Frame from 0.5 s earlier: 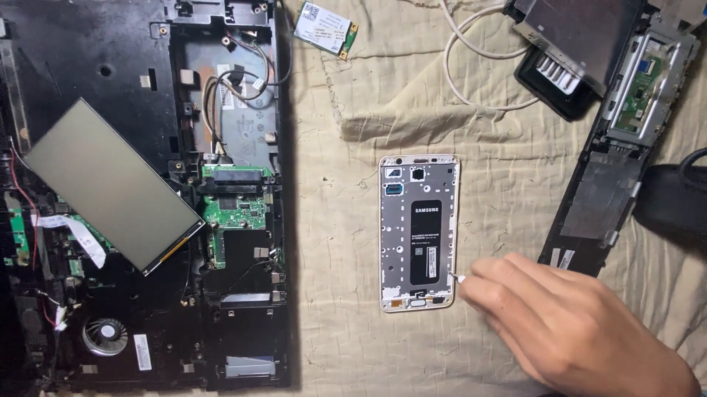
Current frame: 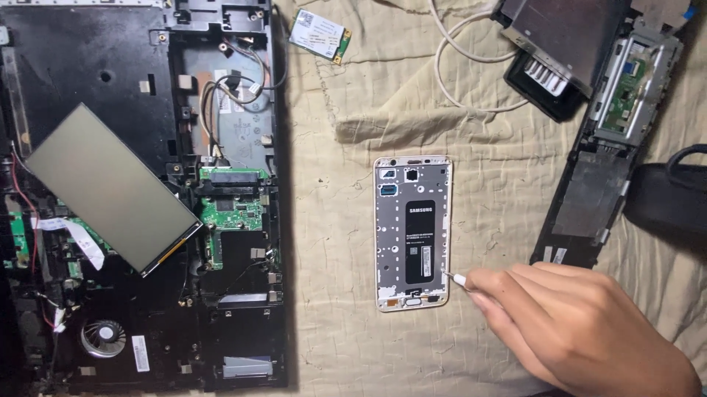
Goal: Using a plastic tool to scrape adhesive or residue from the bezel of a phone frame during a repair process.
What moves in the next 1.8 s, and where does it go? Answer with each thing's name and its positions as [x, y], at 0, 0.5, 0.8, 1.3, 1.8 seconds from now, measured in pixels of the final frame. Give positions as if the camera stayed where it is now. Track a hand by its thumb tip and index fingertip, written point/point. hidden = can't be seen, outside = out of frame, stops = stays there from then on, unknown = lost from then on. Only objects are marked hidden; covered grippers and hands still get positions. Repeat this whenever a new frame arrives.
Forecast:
small white plastic scraping tool: [458, 279] [456, 278] [447, 276] stops
right hand: [478, 302]/[474, 284] [484, 302]/[473, 291] [463, 296]/[463, 283] [452, 285]/[448, 273] [475, 297]/[458, 282]

